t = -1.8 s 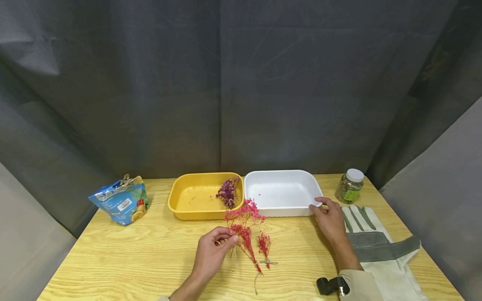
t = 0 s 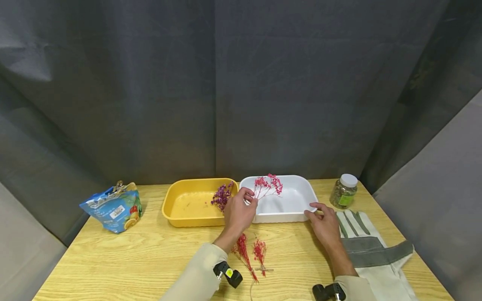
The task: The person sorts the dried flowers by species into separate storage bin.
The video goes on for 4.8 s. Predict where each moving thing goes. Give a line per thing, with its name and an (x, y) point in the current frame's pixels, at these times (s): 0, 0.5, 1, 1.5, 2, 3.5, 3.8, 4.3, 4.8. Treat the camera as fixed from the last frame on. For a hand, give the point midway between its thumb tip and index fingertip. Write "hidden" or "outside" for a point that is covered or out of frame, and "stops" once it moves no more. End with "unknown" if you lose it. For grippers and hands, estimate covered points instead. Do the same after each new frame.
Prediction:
pink dried flower sprig: (267, 186) (264, 183) (258, 190) stops
large red-pink dried flower bunch: (242, 248) (242, 248) (242, 248) (242, 248) (242, 248) (240, 249) (239, 246) (241, 241) (247, 232)
left hand: (261, 196) (262, 193) (266, 197) (266, 209) (262, 224) (252, 252) (249, 249) (245, 245) (250, 237)

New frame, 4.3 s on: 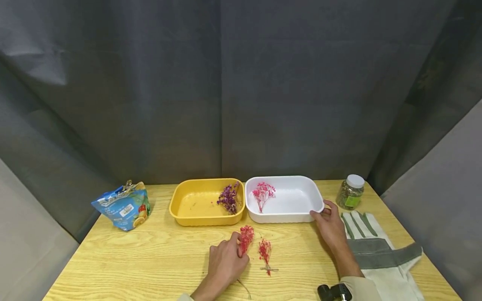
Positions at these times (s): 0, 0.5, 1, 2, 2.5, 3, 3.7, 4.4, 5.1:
large red-pink dried flower bunch: (246, 239) (251, 230) (254, 224) (264, 197) (266, 186) (266, 179) (271, 193) (274, 197) (274, 197)
left hand: (250, 245) (255, 237) (259, 232) (269, 204) (270, 190) (271, 183) (273, 188) (273, 215) (268, 236)

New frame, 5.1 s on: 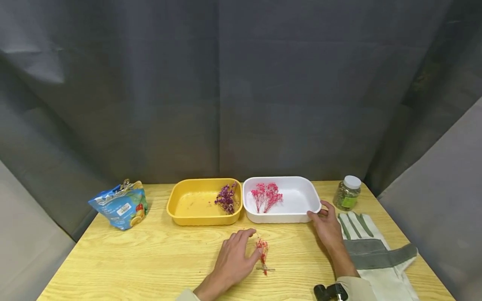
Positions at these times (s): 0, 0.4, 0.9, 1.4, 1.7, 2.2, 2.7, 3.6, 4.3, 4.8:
small red dried flower bunch: (263, 252) (263, 252) (262, 252) (262, 251) (261, 251) (261, 250) (261, 249) (263, 249) (262, 240) (261, 230)
left hand: (265, 236) (267, 248) (269, 252) (270, 253) (268, 253) (266, 252) (265, 248) (265, 251) (266, 243) (266, 233)

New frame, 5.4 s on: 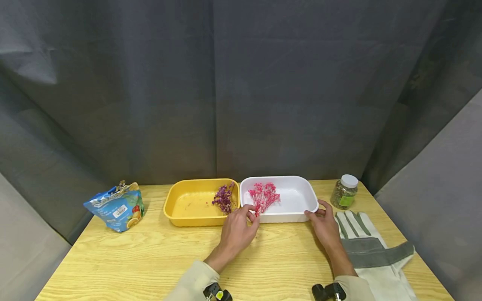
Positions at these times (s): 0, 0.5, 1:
small red dried flower bunch: (258, 210) (257, 201) (259, 192)
left hand: (264, 212) (267, 200) (266, 191)

